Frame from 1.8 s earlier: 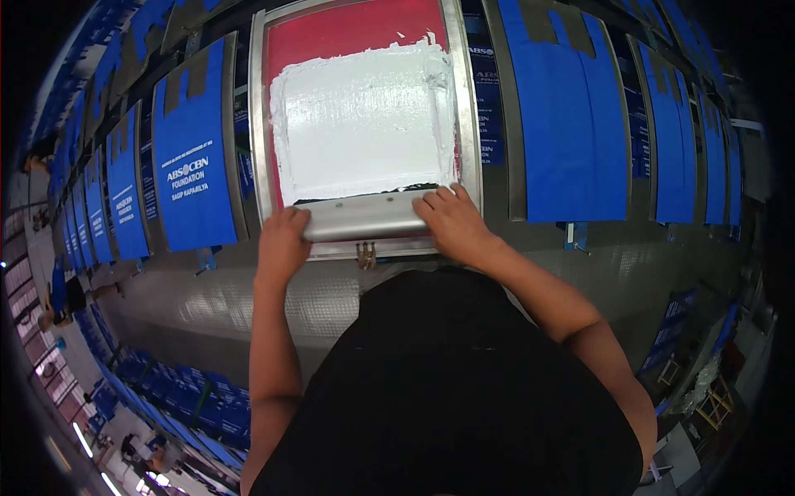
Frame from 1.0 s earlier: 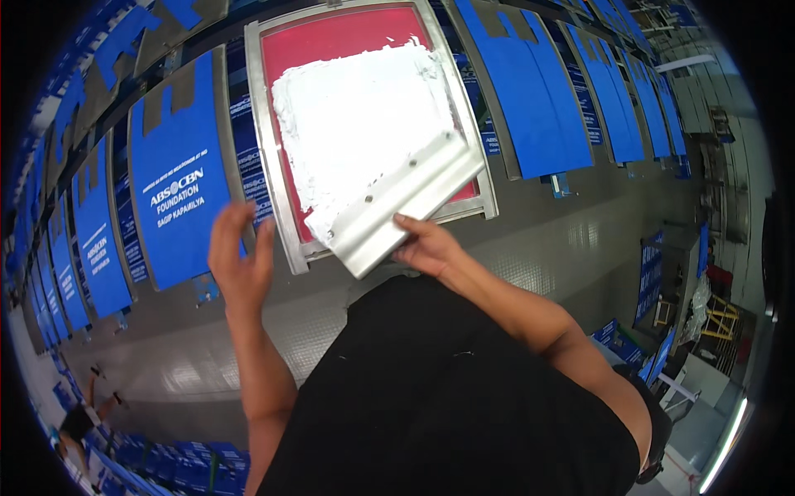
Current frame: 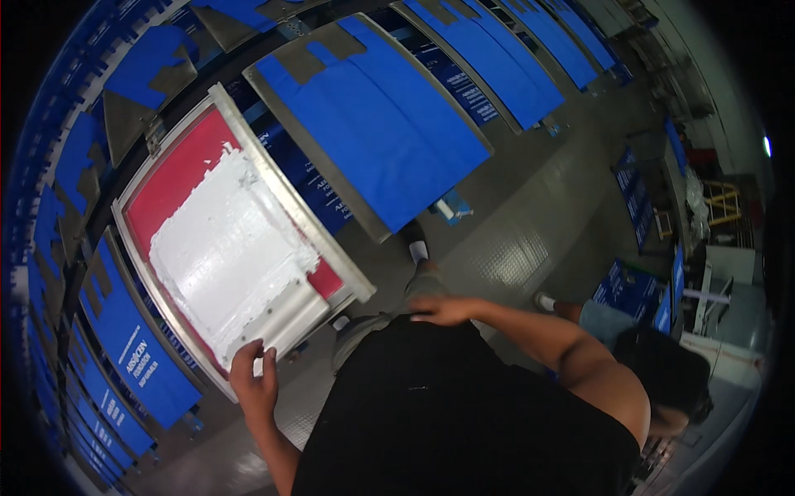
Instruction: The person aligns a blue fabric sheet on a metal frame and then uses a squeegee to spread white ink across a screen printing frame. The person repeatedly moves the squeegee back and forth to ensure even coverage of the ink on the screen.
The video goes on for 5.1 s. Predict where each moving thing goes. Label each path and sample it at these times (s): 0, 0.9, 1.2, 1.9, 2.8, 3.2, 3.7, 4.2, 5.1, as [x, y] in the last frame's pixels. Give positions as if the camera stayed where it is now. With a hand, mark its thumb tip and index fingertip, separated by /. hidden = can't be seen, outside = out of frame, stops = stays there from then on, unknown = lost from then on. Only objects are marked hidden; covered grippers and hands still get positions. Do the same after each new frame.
blue fabric bag: [379, 130] [378, 127] [377, 129] [381, 130] [377, 126] [375, 111] stops
blue fabric bag: [491, 62] [491, 62] [491, 62] [491, 62] [491, 62] [491, 62] [484, 77] [490, 80] [492, 78]
left hand: [270, 352]/[258, 344] [320, 141]/[299, 130] [321, 144]/[299, 134] [312, 155]/[280, 157] [305, 167]/[278, 164] [295, 168]/[271, 169] [467, 87]/[434, 80] [459, 77]/[432, 81] [456, 80]/[433, 83]
right hand: [414, 323]/[405, 309] [407, 96]/[398, 76] [419, 95]/[408, 77] [426, 92]/[424, 79] [419, 96]/[417, 83] [456, 93]/[449, 89] [527, 64]/[532, 60] [513, 58]/[513, 56] [515, 60]/[514, 55]

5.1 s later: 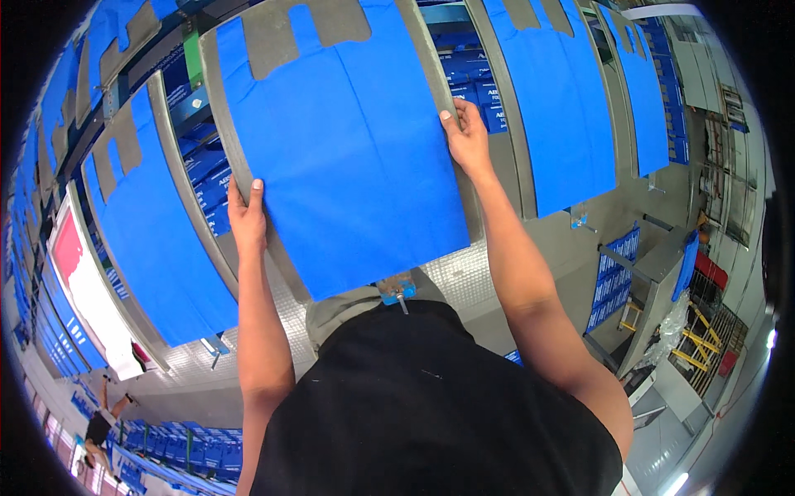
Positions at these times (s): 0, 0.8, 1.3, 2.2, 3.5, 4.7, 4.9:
blue fabric bag: [350, 161] [347, 159] [348, 151] [344, 139] stops
blue fabric bag: [559, 105] [559, 105] [559, 105] [559, 105] [542, 104] [554, 96] [554, 96]
blue fabric bag: [640, 97] [640, 97] [640, 97] [640, 97] [640, 97] [640, 97] [620, 103]
left hand: [258, 180]/[243, 170] [254, 186]/[243, 176] [251, 180]/[242, 169] [230, 191]/[216, 183] [484, 109]/[457, 97] [595, 116]/[583, 100] [616, 110]/[592, 98]
right hand: [441, 115]/[452, 101] [440, 118]/[451, 105] [440, 115]/[448, 101] [452, 116]/[456, 112] [583, 98]/[587, 93] [648, 119]/[647, 115] [655, 112]/[657, 110]

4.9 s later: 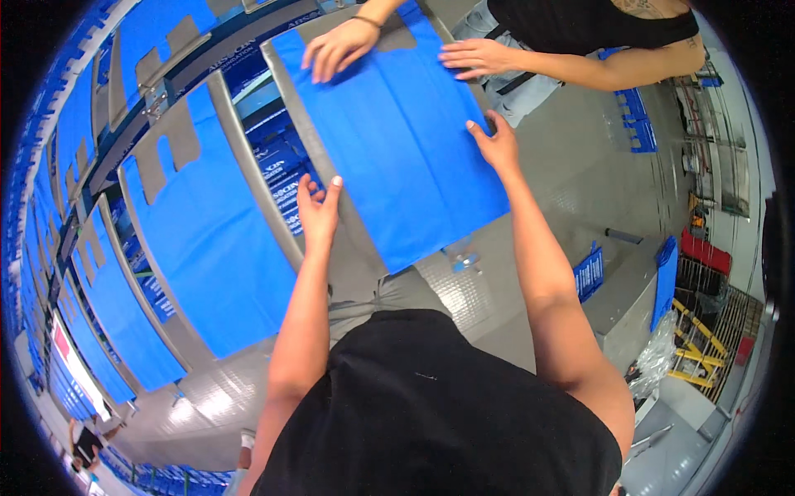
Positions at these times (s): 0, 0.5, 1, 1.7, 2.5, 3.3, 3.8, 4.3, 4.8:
blue fabric bag: [397, 143] [407, 144] [409, 138] [410, 137] [390, 128] stops
left hand: [337, 180]/[310, 176] [341, 172]/[332, 171] [333, 174]/[331, 171] [335, 170]/[336, 172] [293, 380]/[286, 367] [260, 426]/[264, 424] [218, 426]/[219, 422] [228, 416]/[230, 412] [201, 419]/[202, 416]
right hand: [470, 122]/[490, 113] [471, 113]/[485, 105] [476, 112]/[484, 104] [476, 110]/[484, 101] [362, 246]/[368, 232] [187, 276]/[182, 258] [187, 271]/[187, 249] [203, 252]/[211, 227] [285, 202]/[311, 180]

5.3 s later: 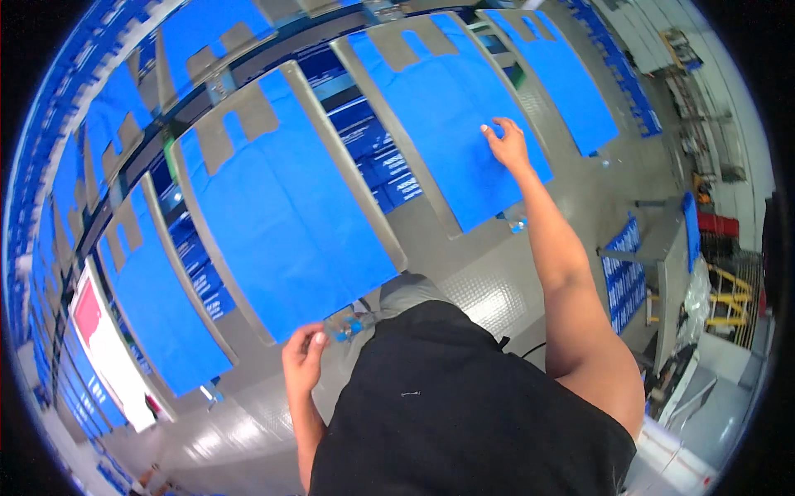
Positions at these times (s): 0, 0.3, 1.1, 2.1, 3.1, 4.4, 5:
left hand: [322, 332]/[322, 325] [392, 187]/[370, 176] [397, 157]/[384, 159] [393, 158]/[377, 160] [359, 330]/[352, 315] [230, 259]/[230, 255] [232, 260]/[233, 257]
right hand: [487, 130]/[500, 122] [517, 119]/[532, 113] [500, 108]/[505, 105] [503, 107]/[504, 103] [438, 125]/[440, 120] [355, 176]/[362, 166] [348, 165]/[359, 161]

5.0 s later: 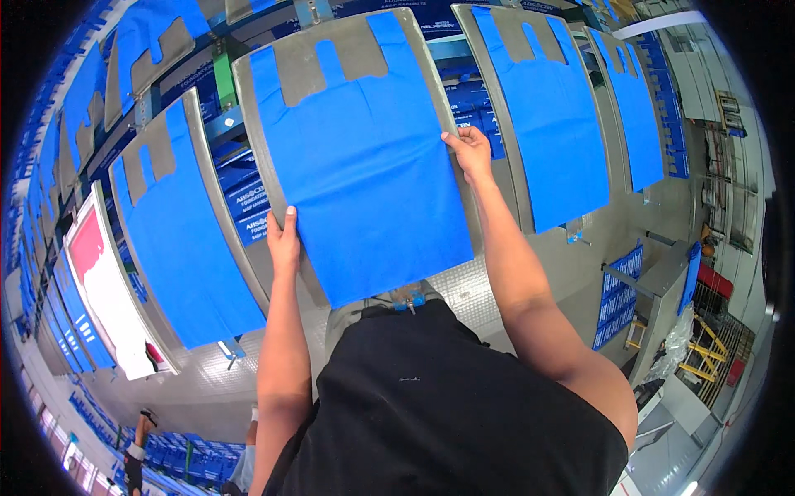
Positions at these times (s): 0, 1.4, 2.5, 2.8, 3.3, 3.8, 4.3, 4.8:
left hand: [289, 207]/[286, 203] [294, 225]/[286, 215] [293, 223]/[287, 213] [295, 220]/[292, 214] [298, 213]/[298, 207] [291, 190]/[288, 189] [287, 194]/[278, 190] [327, 205]/[288, 179]
right hand: [442, 134]/[451, 132] [451, 165]/[457, 147] [454, 156]/[457, 142] [444, 155]/[453, 146] [448, 148]/[451, 144] [438, 130]/[446, 134] [444, 133]/[449, 133] [409, 182]/[434, 134]

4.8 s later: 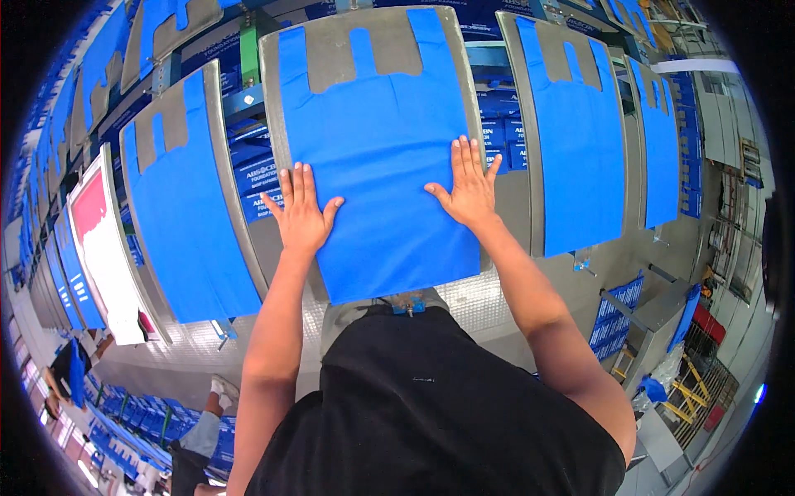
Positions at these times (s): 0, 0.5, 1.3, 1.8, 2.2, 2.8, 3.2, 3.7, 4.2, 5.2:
metal squeegee: [127, 329] [127, 329] [127, 329] [127, 329] [127, 329] [121, 328] [92, 344] [85, 278] [84, 245] [113, 327]
red screen printing frame with white ink: [106, 248] [106, 248] [106, 248] [106, 248] [106, 248] [116, 262] [104, 287] [132, 249] [112, 266] [112, 266]
blue fabric bag: [383, 167] [383, 165] [391, 148] stops
left hand: [340, 197]/[304, 166] [337, 206]/[302, 175] [185, 382]/[176, 372] [130, 362]/[130, 357] [112, 328]/[111, 325] [114, 325]/[121, 329] [125, 354]/[128, 352] [154, 340]/[157, 342] [82, 255]/[75, 244] [114, 327]/[108, 318]
right hand: [427, 186]/[459, 141] [441, 191]/[468, 148] [214, 346]/[205, 323] [169, 333]/[177, 326] [168, 307]/[181, 305] [142, 315]/[153, 311] [111, 332]/[114, 314] [104, 263]/[96, 257] [105, 226]/[100, 217] [138, 325]/[130, 314]

